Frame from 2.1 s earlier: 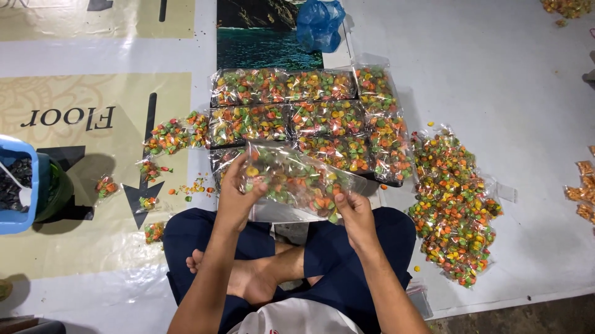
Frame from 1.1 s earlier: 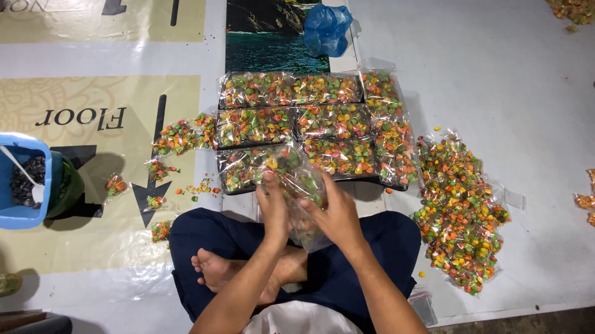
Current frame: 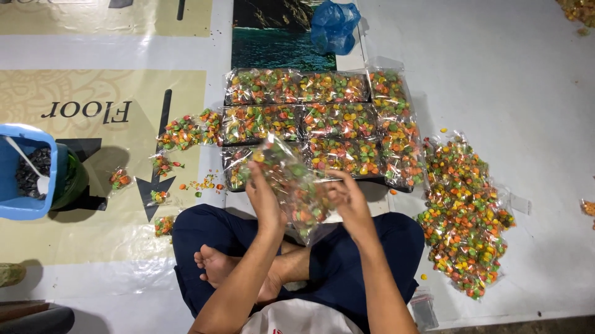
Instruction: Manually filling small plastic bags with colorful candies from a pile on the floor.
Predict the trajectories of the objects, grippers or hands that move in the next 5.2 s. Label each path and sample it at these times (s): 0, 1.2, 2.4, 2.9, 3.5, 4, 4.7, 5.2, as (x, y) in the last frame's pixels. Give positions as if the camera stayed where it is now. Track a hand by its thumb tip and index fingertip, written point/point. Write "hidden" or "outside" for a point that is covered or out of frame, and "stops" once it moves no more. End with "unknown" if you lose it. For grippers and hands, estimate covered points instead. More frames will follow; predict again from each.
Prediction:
large clear bag filled with colorful candies: (292, 188) (271, 142) (262, 92) (264, 91) (262, 90) (262, 88) (266, 101) (266, 101)
left hand: (251, 149)/(254, 165) (229, 130)/(220, 119) (245, 77)/(246, 67) (252, 80)/(247, 72) (250, 79)/(246, 71) (250, 80)/(246, 74) (229, 89)/(225, 81) (289, 230)/(293, 229)
right hand: (329, 192)/(327, 172) (310, 126)/(304, 132) (277, 76)/(278, 68) (272, 80)/(273, 73) (271, 80)/(273, 72) (270, 79)/(273, 73) (318, 170)/(314, 167) (309, 230)/(305, 219)

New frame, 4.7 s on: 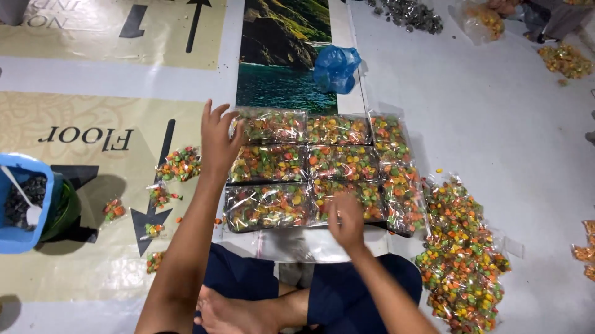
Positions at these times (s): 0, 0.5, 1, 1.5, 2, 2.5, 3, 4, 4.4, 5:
clear empty plastic bag: (299, 247) (299, 247) (299, 247) (313, 237) (311, 237) (310, 241) (313, 238) (300, 259) (308, 282) (312, 300)
left hand: (244, 119)/(240, 111) (296, 262)/(300, 260) (294, 254)/(295, 253) (287, 256)/(289, 253) (275, 253)/(277, 250) (273, 248)/(273, 245) (301, 244)/(289, 241) (279, 246)/(289, 256) (282, 280)/(284, 282) (278, 295)/(274, 296)
right hand: (328, 202)/(325, 199) (313, 257)/(309, 246) (316, 256)/(311, 249) (313, 251)/(310, 248) (307, 251)/(307, 248) (312, 248)/(316, 248) (312, 248)/(313, 248) (296, 319)/(301, 316) outside outside

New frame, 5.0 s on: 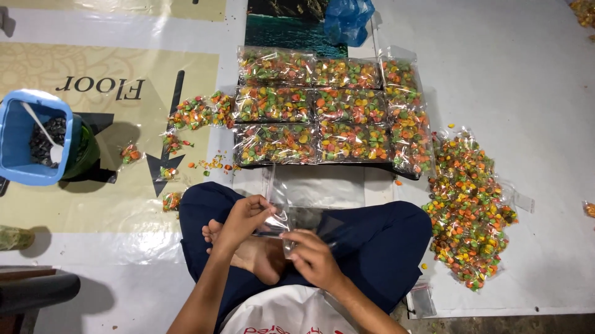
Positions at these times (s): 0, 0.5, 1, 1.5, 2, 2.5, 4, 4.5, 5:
clear empty plastic bag: (307, 227) (297, 236) (305, 231) (325, 223) (317, 234) (325, 229) (379, 115) (326, 108) (326, 107)
left hand: (274, 212)/(270, 213) (291, 226)/(282, 223) (300, 227)/(293, 221) (314, 234)/(299, 222) (297, 209)/(295, 209) (311, 204)/(311, 196) (342, 114)/(341, 118) (297, 108)/(297, 111) (287, 103)/(292, 110)
right hand: (292, 258)/(292, 262) (301, 212)/(305, 211) (312, 206)/(313, 219) (323, 232)/(328, 240) (328, 248)/(331, 257) (397, 255)/(397, 254) (426, 124)/(438, 144) (330, 96)/(349, 90) (318, 97)/(319, 75)

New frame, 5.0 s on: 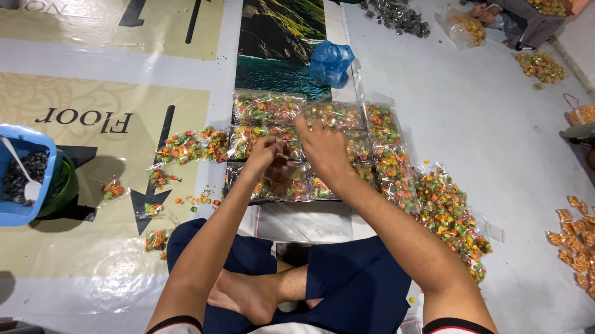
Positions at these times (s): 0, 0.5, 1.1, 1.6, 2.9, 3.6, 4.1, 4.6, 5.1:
clear empty plastic bag: (318, 144) (318, 146) (318, 155) (318, 160) (322, 158) (340, 160) (343, 163) (338, 168) (333, 156)
left hand: (281, 139)/(285, 145) (272, 139)/(272, 141) (275, 151)/(273, 145) (272, 147)/(271, 158) (272, 151)/(271, 161) (334, 158)/(335, 156) (308, 157)/(313, 158) (193, 200)/(198, 194) (192, 165)/(185, 149)
right hand: (315, 138)/(316, 117) (309, 142)/(306, 120) (303, 139)/(299, 121) (309, 130)/(311, 123) (309, 146)/(304, 130) (302, 147)/(295, 133) (315, 146)/(313, 127) (302, 157)/(293, 138) (295, 154)/(292, 137)

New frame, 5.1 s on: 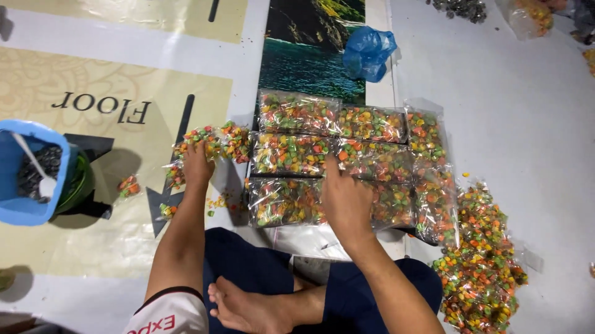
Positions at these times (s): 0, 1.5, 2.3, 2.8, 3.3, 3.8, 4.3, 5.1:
clear empty plastic bag: (379, 190) (385, 194) (382, 213) (386, 214) (385, 212) (402, 212) stops
small packet of colorful candies: (195, 146) (245, 206) (319, 214) (313, 218) (316, 212) (344, 202) (353, 203) (414, 222)
left hand: (212, 162)/(204, 144) (241, 192)/(241, 179) (318, 204)/(325, 199) (314, 210)/(322, 206) (328, 224)/(320, 206) (334, 209)/(352, 204) (344, 211)/(357, 206) (406, 230)/(429, 221)
right hand: (333, 183)/(331, 160) (340, 184)/(339, 166) (344, 192)/(339, 182) (348, 191)/(341, 186) (349, 187)/(343, 179) (365, 186)/(360, 177) (382, 199)/(373, 185) (356, 201)/(350, 184)

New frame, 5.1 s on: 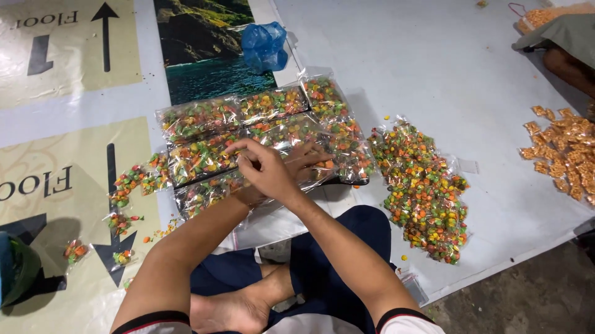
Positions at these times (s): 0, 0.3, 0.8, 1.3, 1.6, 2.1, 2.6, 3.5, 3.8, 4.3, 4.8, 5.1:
clear empty plastic bag: (296, 156) (290, 156) (292, 166) (295, 171) (296, 171) (299, 170) (300, 173) (303, 175) stops
small packet of colorful candies: (324, 164) (318, 160) (320, 165) (316, 165) (321, 165) (331, 158) (334, 159) (338, 164) (340, 164) (345, 164) stops
left hand: (320, 174)/(334, 158) (248, 162)/(237, 146) (309, 159)/(318, 151) (306, 166)/(311, 161) (309, 170)/(321, 163) (319, 165)/(328, 155) (328, 178)/(333, 153) (326, 178)/(336, 169) (328, 180)/(338, 170) (323, 180)/(342, 164) (324, 181)/(342, 165) (329, 179)/(348, 168)
right hand: (243, 160)/(229, 148) (248, 163)/(236, 152) (242, 171)/(231, 161) (326, 139)/(323, 132) (334, 142)/(330, 141) (334, 139)/(332, 139) (346, 139)/(345, 137) (373, 189)/(368, 186) (373, 191)/(366, 189) (375, 192)/(367, 190) (355, 196)/(349, 198) (326, 195)/(320, 202)

